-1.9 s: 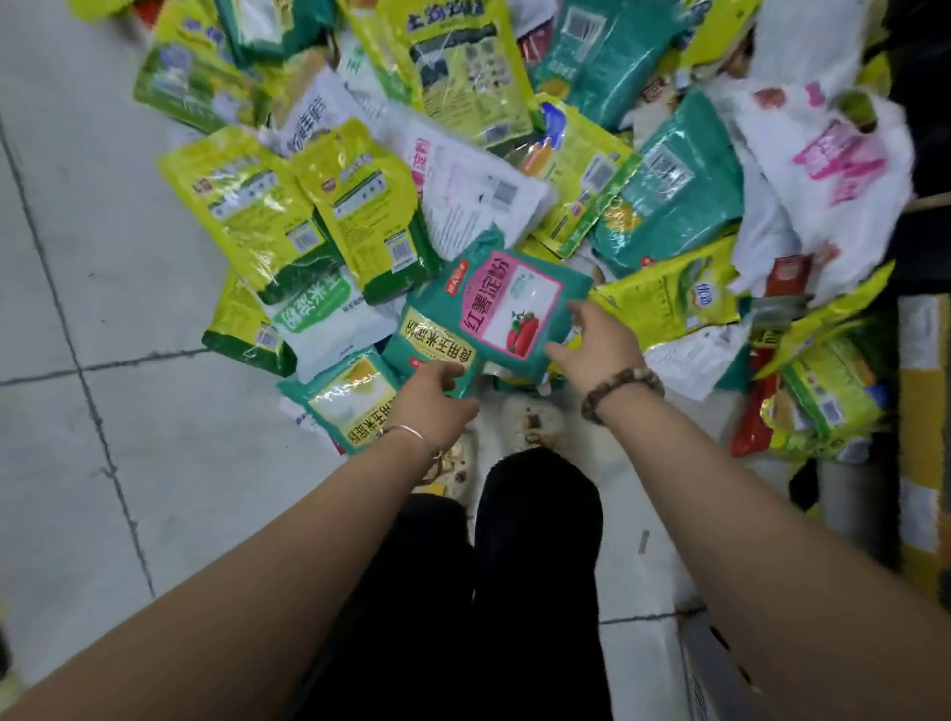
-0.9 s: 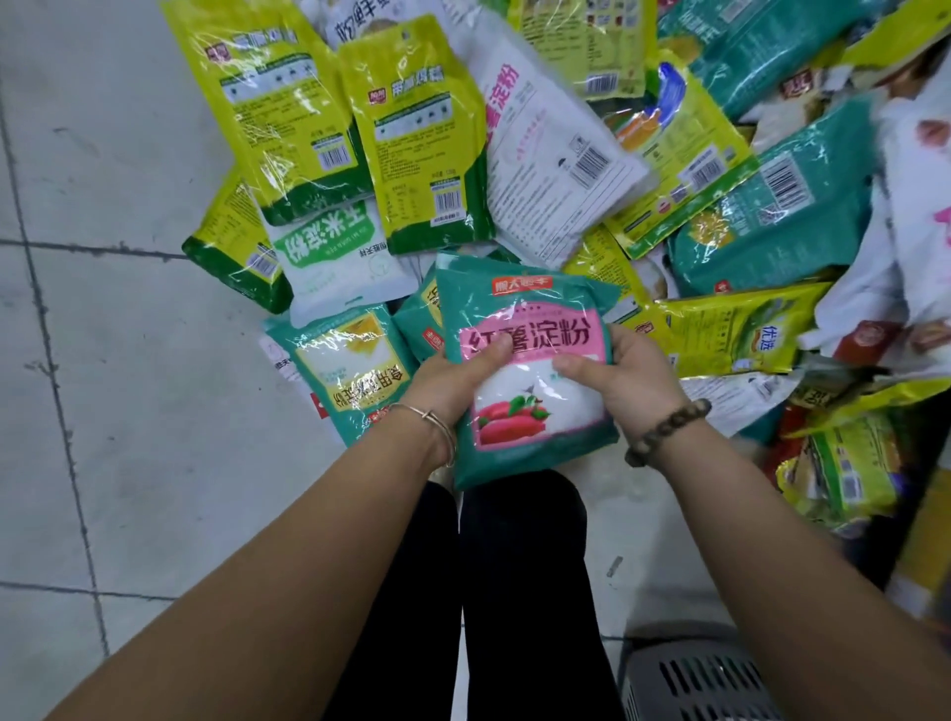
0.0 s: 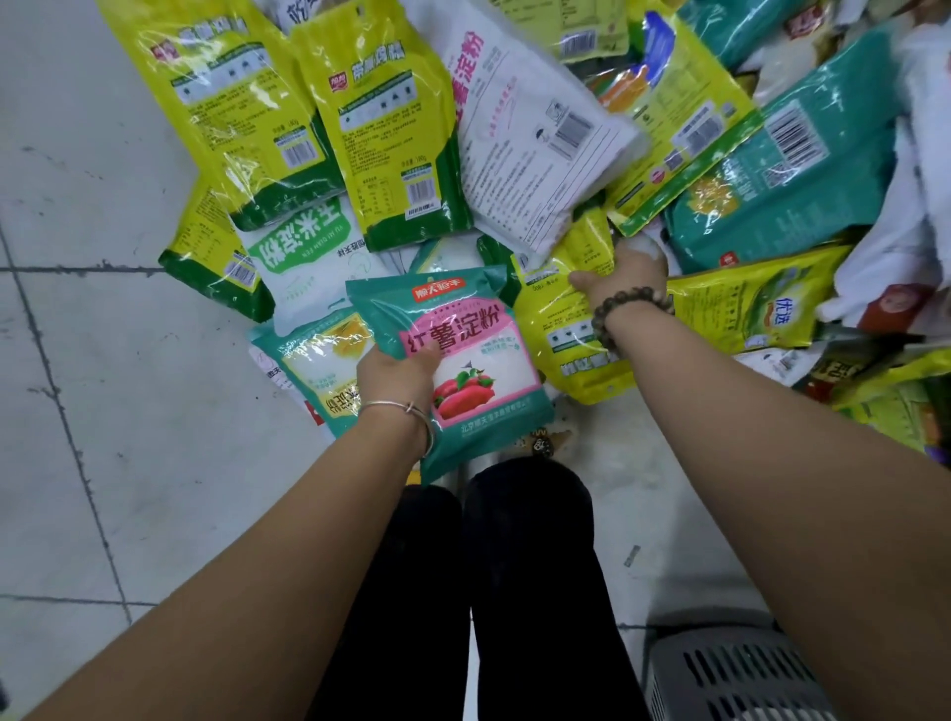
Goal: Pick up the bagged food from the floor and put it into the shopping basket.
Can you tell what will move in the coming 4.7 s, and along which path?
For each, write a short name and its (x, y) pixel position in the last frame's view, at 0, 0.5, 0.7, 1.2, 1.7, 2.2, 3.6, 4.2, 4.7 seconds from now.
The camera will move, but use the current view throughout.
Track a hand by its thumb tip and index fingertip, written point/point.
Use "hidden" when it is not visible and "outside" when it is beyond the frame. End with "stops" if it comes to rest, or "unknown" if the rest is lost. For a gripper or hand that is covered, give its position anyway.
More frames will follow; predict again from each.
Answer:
teal and pink starch bag: (453, 364) (483, 394) (540, 463) outside outside outside outside outside hidden
yellow spouted pouch with dark green base: (576, 312) (689, 441) (741, 552) outside outside outside outside outside outside
left hand: (437, 337)/(432, 336) (482, 359)/(486, 363) (537, 419)/(539, 429) outside outside outside outside outside (869, 667)/(881, 572)
right hand: (580, 267)/(621, 252) (737, 421)/(752, 437) (852, 564)/(845, 583) outside outside outside outside outside outside

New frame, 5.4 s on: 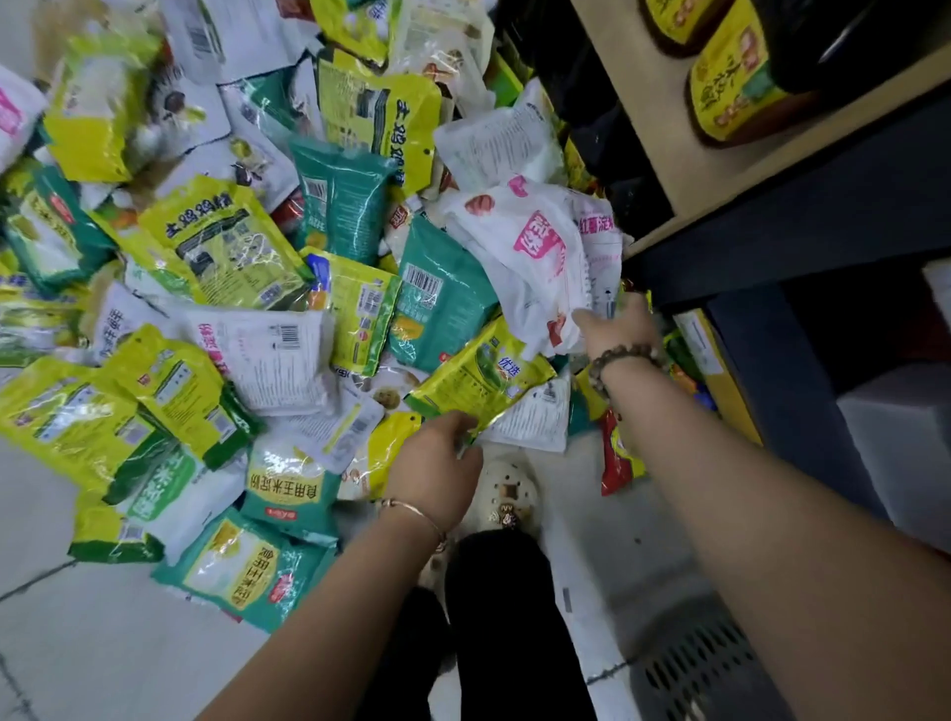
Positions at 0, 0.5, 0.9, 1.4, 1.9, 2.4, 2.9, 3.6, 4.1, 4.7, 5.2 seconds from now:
white starch bag with pink label: (528, 253) (544, 252) (490, 302) (445, 320) (426, 336) (418, 333) (415, 357) (627, 664) outside outside outside
white starch bag with pink label: (597, 245) (597, 245) (597, 245) (525, 235) (533, 269) (526, 278) (568, 349) (814, 696) outside outside outside
left hand: (473, 432)/(474, 410) (492, 338)/(489, 331) (482, 296)/(486, 308) (439, 322)/(437, 312) (422, 341)/(418, 331) (416, 340)/(410, 330) (409, 364)/(407, 346) (597, 678)/(643, 680) outside outside outside
right hand: (575, 302)/(616, 292) (602, 276)/(592, 280) (515, 312)/(500, 318) (511, 207)/(547, 178) (518, 246)/(565, 239) (533, 268)/(566, 273) (567, 356)/(583, 351) outside outside outside outside

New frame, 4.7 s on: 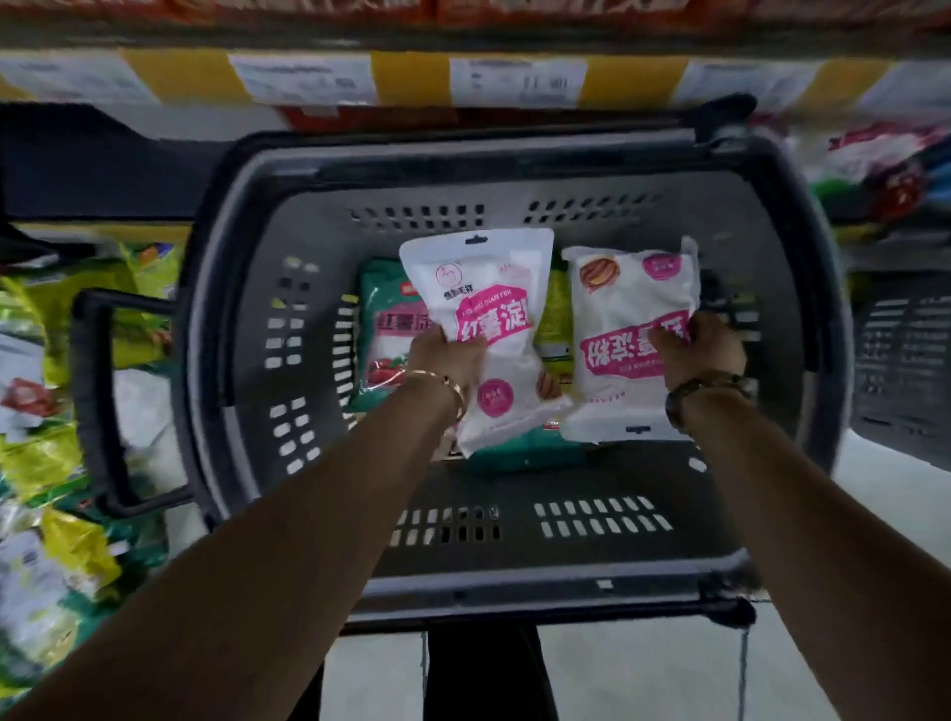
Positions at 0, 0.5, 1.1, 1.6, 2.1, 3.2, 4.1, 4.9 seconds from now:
white starch bag with pink label: (490, 334) (507, 327) (506, 323) (499, 318) stops
white starch bag with pink label: (632, 342) (615, 333) (607, 321) (610, 334) stops
left hand: (485, 334)/(484, 332) (499, 334)/(449, 308) (554, 366)/(521, 299) (456, 381)/(445, 320) (36, 489)/(3, 432) outside outside (11, 699)/(13, 705)
right hand: (657, 322)/(664, 330) (648, 322)/(673, 286) (561, 343)/(592, 304) (543, 371)/(561, 325) (130, 435)/(146, 382) outside outside (12, 591)/outside

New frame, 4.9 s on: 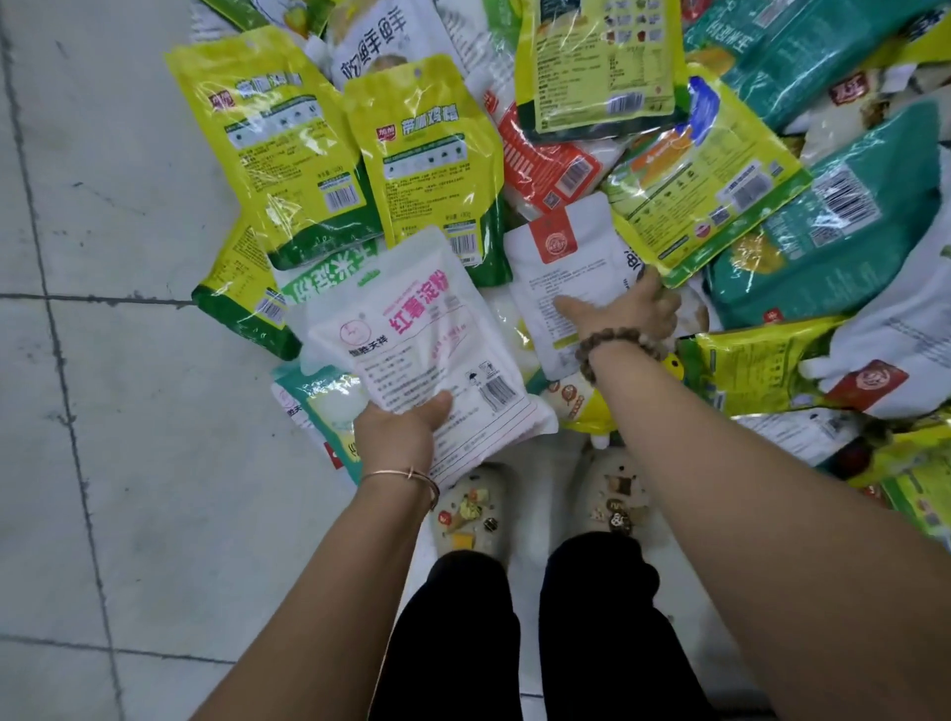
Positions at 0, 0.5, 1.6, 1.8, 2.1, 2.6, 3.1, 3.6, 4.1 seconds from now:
white starch bag with pink lettering and barcode: (423, 349) (420, 346) outside outside outside outside outside outside outside
small white pouch with red tab: (572, 282) (597, 296) outside outside outside outside outside outside outside
left hand: (453, 394)/(431, 372) (450, 390)/(431, 373) outside outside outside outside outside outside outside
right hand: (558, 298)/(645, 270) (594, 301)/(643, 292) outside outside outside outside outside outside outside

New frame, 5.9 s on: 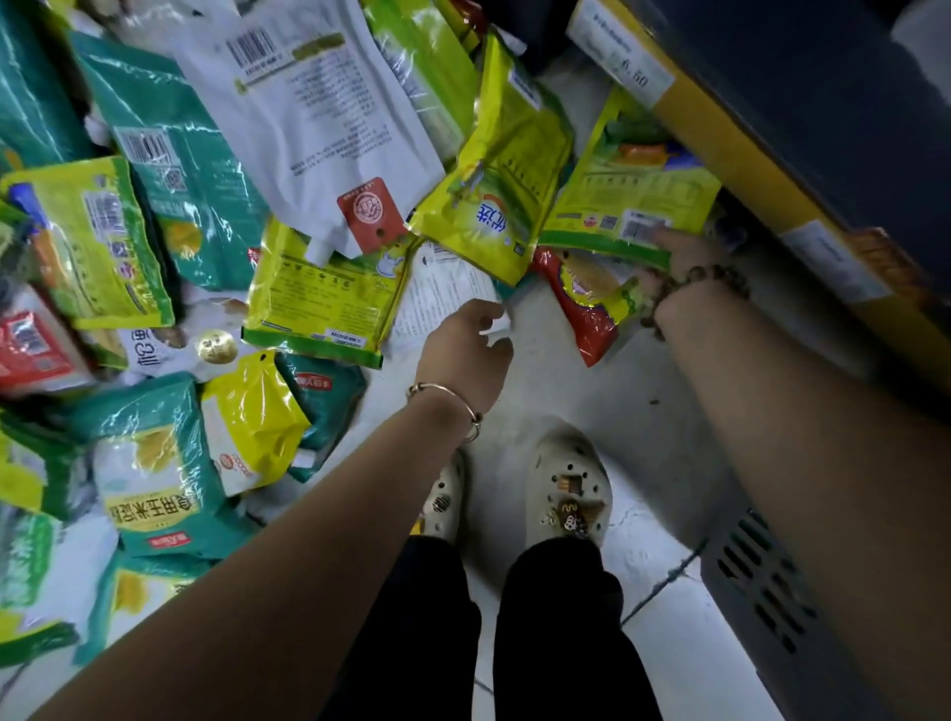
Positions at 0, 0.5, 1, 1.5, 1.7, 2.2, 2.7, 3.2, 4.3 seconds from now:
lime spouted pouch with colorful label: (632, 186) (523, 321) (489, 281) (454, 277) (429, 289) (596, 515) outside outside outside
white and beige mushroom seasoning pouch: hidden (642, 196) (647, 243) (653, 294) (655, 318) hidden hidden outside outside
left hand: (497, 338)/(498, 310) (518, 314)/(504, 339) (472, 310)/(467, 297) (437, 301)/(429, 288) (398, 312)/(385, 290) (464, 612)/(489, 675) unknown
right hand: (643, 231)/(650, 243) (564, 402)/(571, 352) unknown

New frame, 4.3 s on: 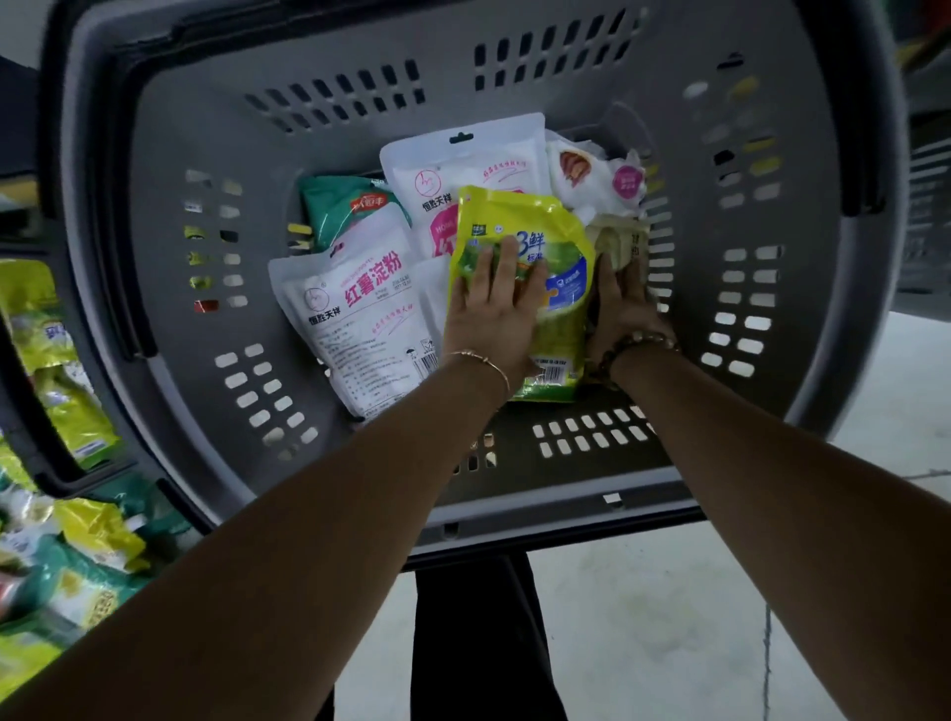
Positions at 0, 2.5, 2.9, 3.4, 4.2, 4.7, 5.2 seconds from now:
lime spouted pouch with colorful label: (520, 290) hidden hidden (588, 282) stops
yellow seasoning bag with green edge: hidden (82, 291) (69, 322) outside outside (262, 282) (340, 262)
yellow seasoning bag with red edges: hidden (146, 255) (164, 292) outside (49, 344) (509, 263) (506, 254)
left hand: (523, 346)/(534, 254) (75, 303)/(53, 309) (52, 325)/(40, 331) outside outside (227, 294)/(214, 290) (320, 274)/(299, 264)
right hand: (589, 335)/(606, 249) (153, 266)/(151, 288) (152, 315)/(202, 319) (4, 379)/(55, 365) (87, 380)/(157, 376) (538, 278)/(569, 278) (523, 253)/(566, 250)

